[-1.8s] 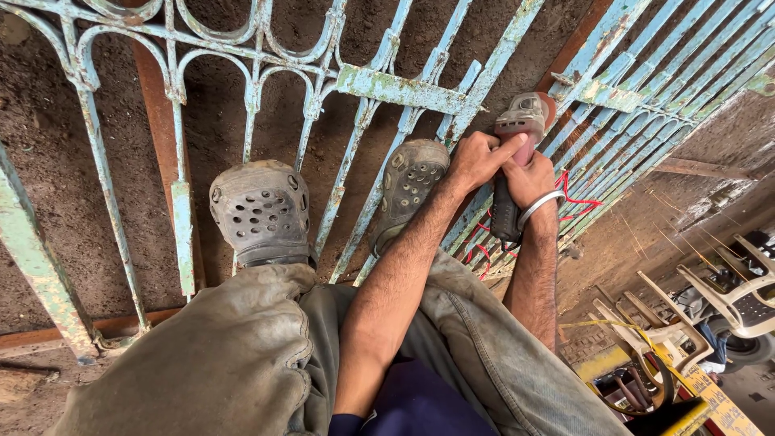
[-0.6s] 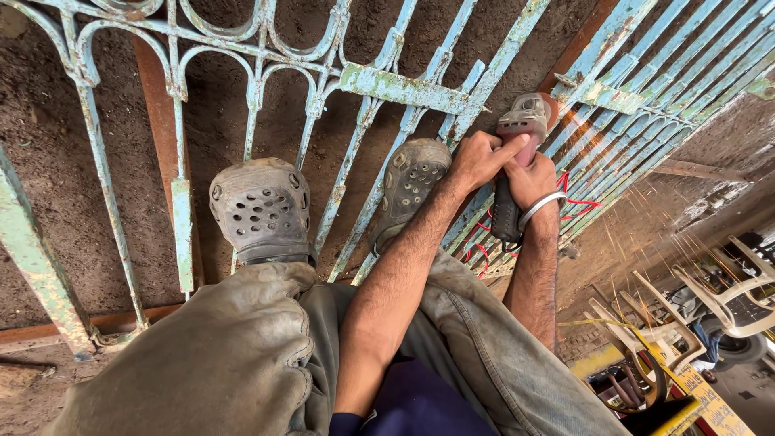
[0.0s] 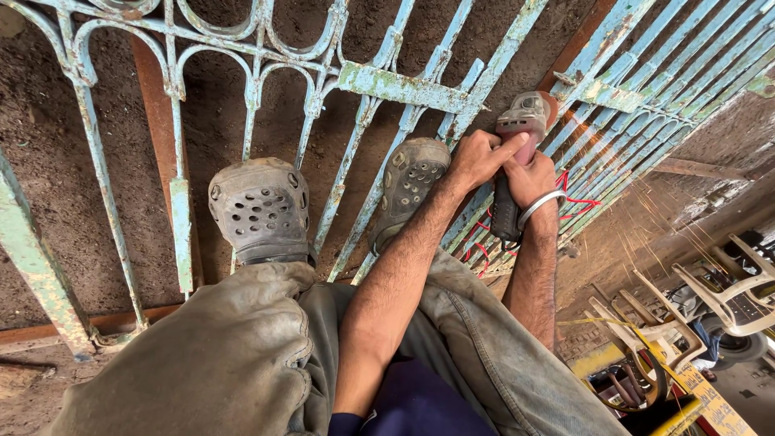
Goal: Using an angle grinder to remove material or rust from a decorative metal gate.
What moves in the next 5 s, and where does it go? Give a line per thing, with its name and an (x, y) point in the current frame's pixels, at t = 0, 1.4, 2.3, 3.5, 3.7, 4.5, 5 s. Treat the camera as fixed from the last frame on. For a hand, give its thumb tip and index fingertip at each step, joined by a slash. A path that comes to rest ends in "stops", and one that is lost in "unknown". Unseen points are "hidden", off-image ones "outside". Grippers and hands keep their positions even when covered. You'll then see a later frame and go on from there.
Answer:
maroon and black angle grinder: (516, 148) (516, 152) (515, 164) stops
left hand: (522, 142)/(499, 165) (524, 148)/(499, 166) (519, 162)/(493, 178) stops
right hand: (504, 153)/(513, 161) (504, 157)/(514, 163) (507, 163)/(521, 171) (504, 166)/(518, 174) stops

